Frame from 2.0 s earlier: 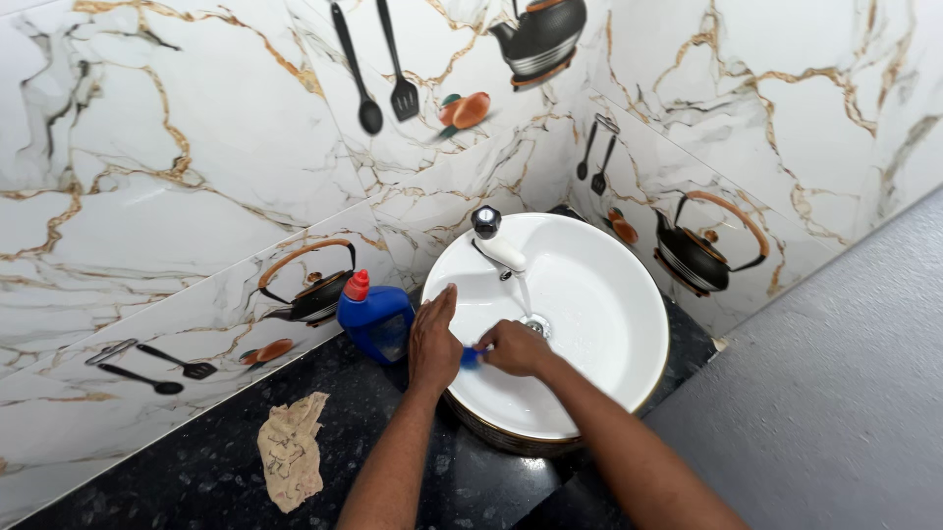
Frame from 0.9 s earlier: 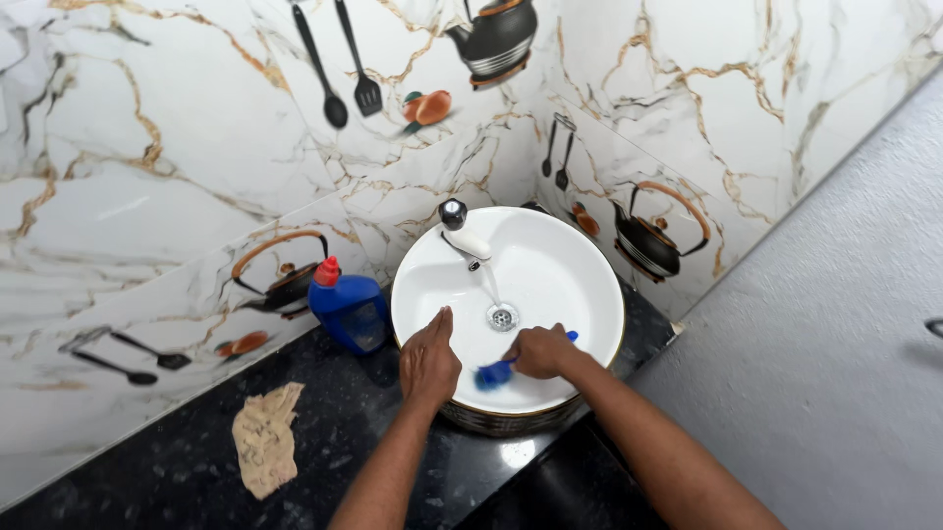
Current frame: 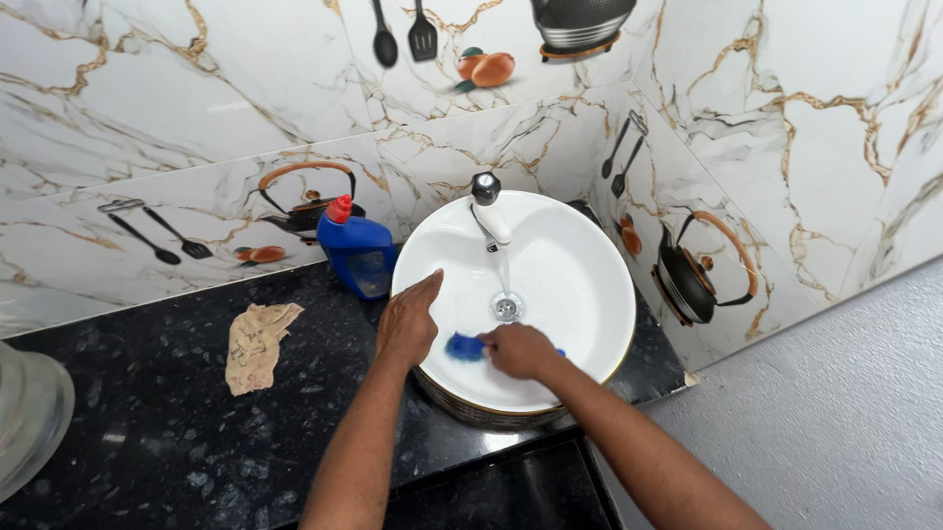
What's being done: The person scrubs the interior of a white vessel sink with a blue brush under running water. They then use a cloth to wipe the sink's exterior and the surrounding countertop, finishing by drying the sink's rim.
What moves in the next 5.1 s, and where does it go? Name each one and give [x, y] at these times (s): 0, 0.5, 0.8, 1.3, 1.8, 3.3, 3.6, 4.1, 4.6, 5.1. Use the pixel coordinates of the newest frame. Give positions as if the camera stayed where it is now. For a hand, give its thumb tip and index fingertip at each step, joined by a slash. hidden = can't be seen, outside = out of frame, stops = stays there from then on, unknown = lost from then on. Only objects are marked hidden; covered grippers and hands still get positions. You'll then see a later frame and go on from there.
blue scrub brush: [473, 347] [608, 333] [542, 340] [541, 305] [562, 341] [488, 272] [483, 264] [470, 270] [551, 342] [563, 290]
left hand: [416, 312]/[439, 272] [420, 313]/[442, 279] [432, 302]/[442, 289] [533, 338]/[534, 309] [546, 335]/[551, 334] [470, 279]/[483, 276] [469, 268]/[478, 264] [455, 271]/[467, 269] [514, 334]/[544, 333] [540, 301]/[558, 290]
right hand: [489, 357]/[479, 347] [588, 342]/[591, 345] [556, 350]/[560, 351] [548, 317]/[534, 317] [628, 340]/[624, 346] [625, 337]/[605, 355] [623, 337]/[600, 359] [623, 336]/[595, 362] stops

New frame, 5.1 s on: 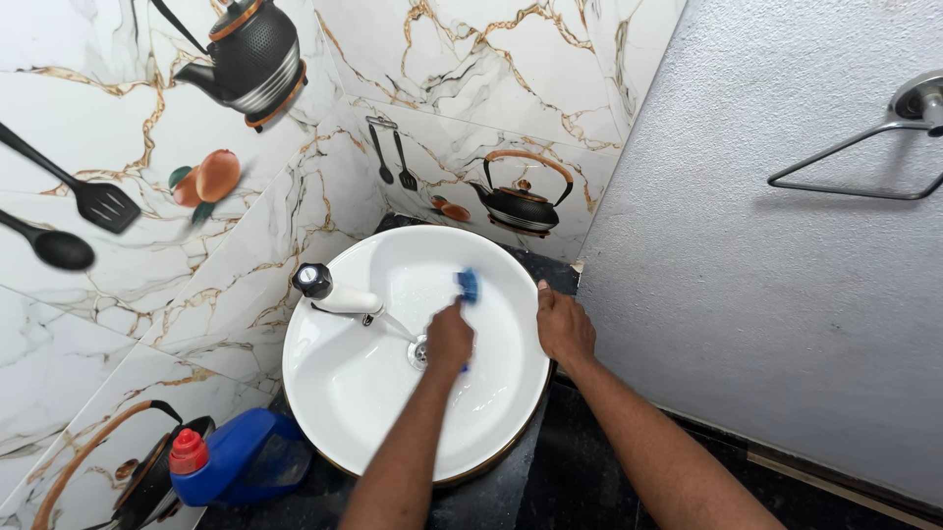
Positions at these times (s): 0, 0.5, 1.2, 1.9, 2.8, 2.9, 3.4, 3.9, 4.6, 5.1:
blue scrub brush: [464, 294] [507, 318] [477, 273] [505, 342] [516, 371] [519, 349] [506, 368] [484, 415] [494, 408] [461, 440]
left hand: [459, 320]/[460, 298] [501, 332]/[507, 323] [489, 289]/[489, 291] [500, 364]/[503, 361] [510, 386]/[513, 385] [518, 365]/[520, 355] [496, 381]/[502, 373] [470, 423]/[472, 426] [480, 424]/[493, 407] [433, 449]/[437, 439]
right hand: [542, 285]/[539, 322] [543, 281]/[538, 310] [543, 281]/[534, 318] [541, 282]/[536, 313] [543, 276]/[534, 299] stops

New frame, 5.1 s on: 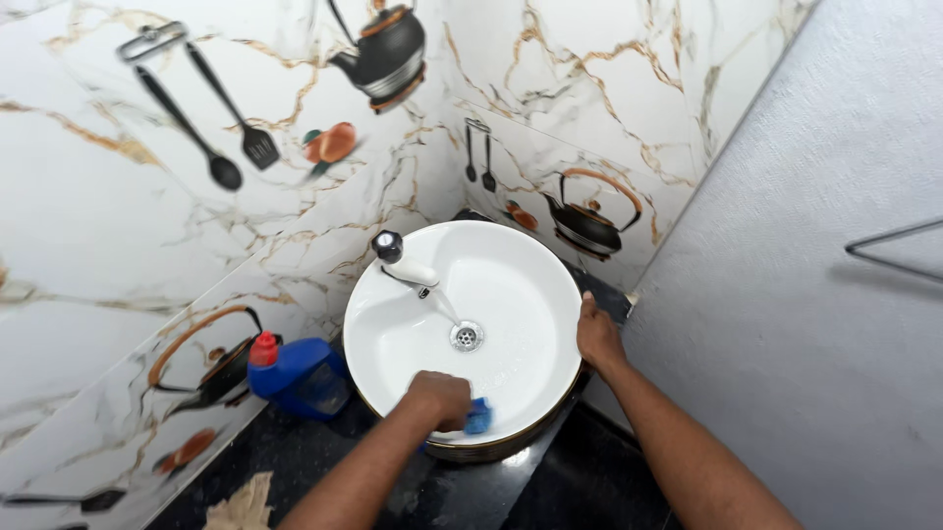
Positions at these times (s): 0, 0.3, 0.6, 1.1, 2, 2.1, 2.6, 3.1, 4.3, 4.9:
blue scrub brush: [473, 417] [443, 388] [455, 364] [475, 367] [462, 416] [456, 414] [483, 420] [489, 418] [459, 418] [456, 415]
left hand: [446, 416]/[452, 410] [429, 401]/[427, 397] [470, 390]/[434, 361] [465, 424]/[416, 393] [467, 444]/[415, 440] [468, 444]/[438, 444] [491, 449]/[447, 439] [493, 446]/[446, 439] [491, 444]/[437, 440] [498, 444]/[450, 441]
right hand: [588, 292]/[575, 318] [588, 289]/[580, 316] [537, 346]/[523, 337] [483, 370]/[476, 369] [473, 411]/[461, 418] [467, 416]/[450, 419] [495, 419]/[476, 426] [506, 415]/[490, 421] [471, 416]/[451, 422] [469, 415]/[452, 418]

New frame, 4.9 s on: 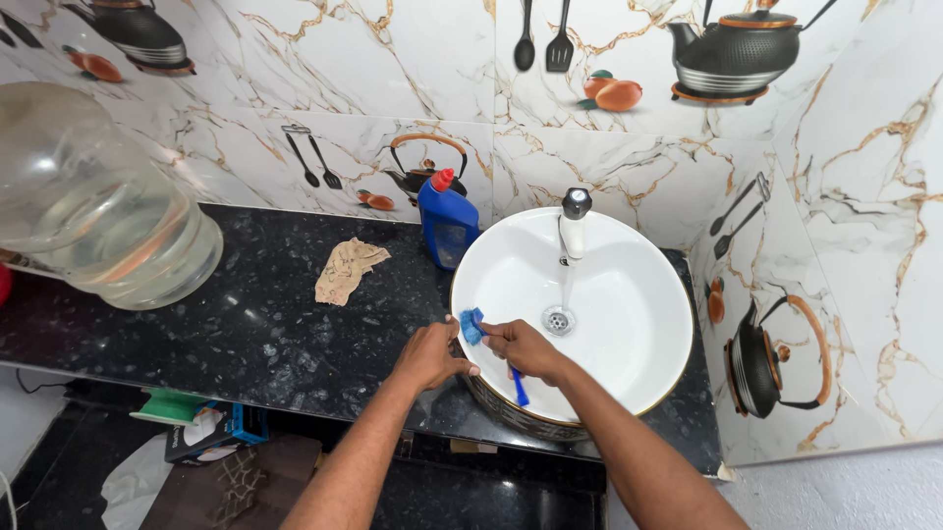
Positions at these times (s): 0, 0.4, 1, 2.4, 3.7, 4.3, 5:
blue scrub brush: [483, 334] [484, 339] [476, 310] [493, 265] [476, 303] [482, 282] [488, 266]
left hand: [477, 375]/[461, 339] [478, 374]/[457, 330] [468, 374]/[441, 283] [464, 363]/[448, 262] stops
right hand: [488, 343]/[480, 334] [487, 345]/[478, 335] [477, 317]/[469, 308] [486, 267]/[484, 283] [476, 309]/[473, 298] [480, 287]/[476, 286] [481, 272]/[480, 272]

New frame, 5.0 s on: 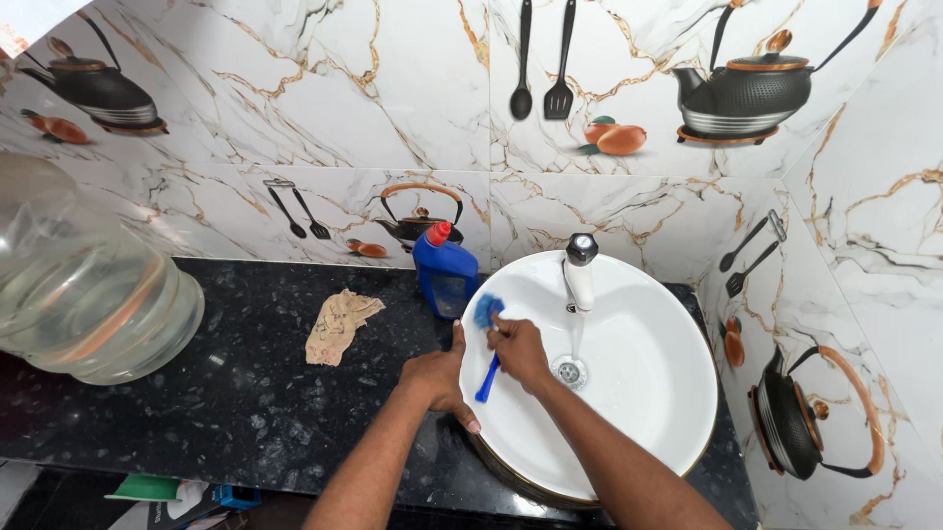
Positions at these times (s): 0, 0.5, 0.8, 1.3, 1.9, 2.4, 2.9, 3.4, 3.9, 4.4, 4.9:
blue scrub brush: [492, 322] [506, 309] [491, 372] [507, 336] [582, 412] [593, 380] [577, 384] [540, 393] [536, 363] [520, 318] [586, 349]
left hand: [474, 437]/[451, 322] [475, 438]/[454, 322] [473, 438]/[453, 320] [474, 440]/[453, 322] [479, 439]/[461, 329] [531, 421]/[520, 389] [527, 411]/[522, 384] [524, 405]/[521, 384] [521, 400]/[520, 385] [512, 393]/[517, 377] [496, 395]/[512, 352]
right hand: [486, 331]/[484, 328] [501, 313]/[502, 308] [490, 375]/[494, 385] [504, 345]/[510, 349] [598, 425]/[583, 415] [599, 388]/[596, 381] [590, 391]/[583, 382] [555, 403]/[551, 395] [548, 371]/[544, 361] [529, 327]/[523, 323] [594, 365]/[588, 355]

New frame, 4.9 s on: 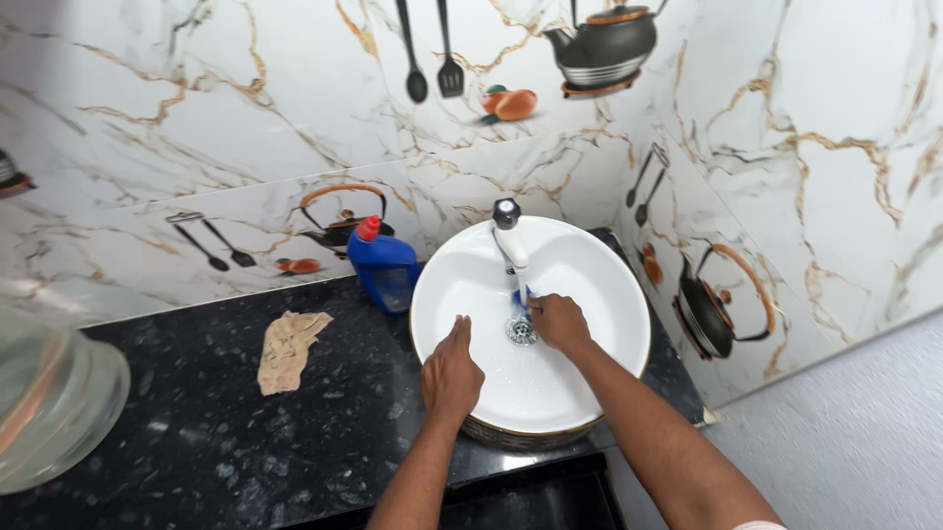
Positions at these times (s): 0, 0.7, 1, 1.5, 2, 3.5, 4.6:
blue scrub brush: [526, 302] [508, 312] [574, 272] [560, 308] [521, 336] [539, 325] [542, 299]
left hand: [458, 362]/[462, 320] [466, 368]/[475, 336] [461, 368]/[475, 338] [463, 365]/[476, 337] [466, 361]/[479, 340] [466, 363]/[479, 344] [469, 362]/[480, 348]
right hand: [536, 313]/[529, 307] [520, 321]/[517, 315] [580, 280]/[578, 274] [572, 319]/[570, 318] [524, 340]/[524, 341] [537, 311]/[527, 314] [539, 305]/[541, 284]

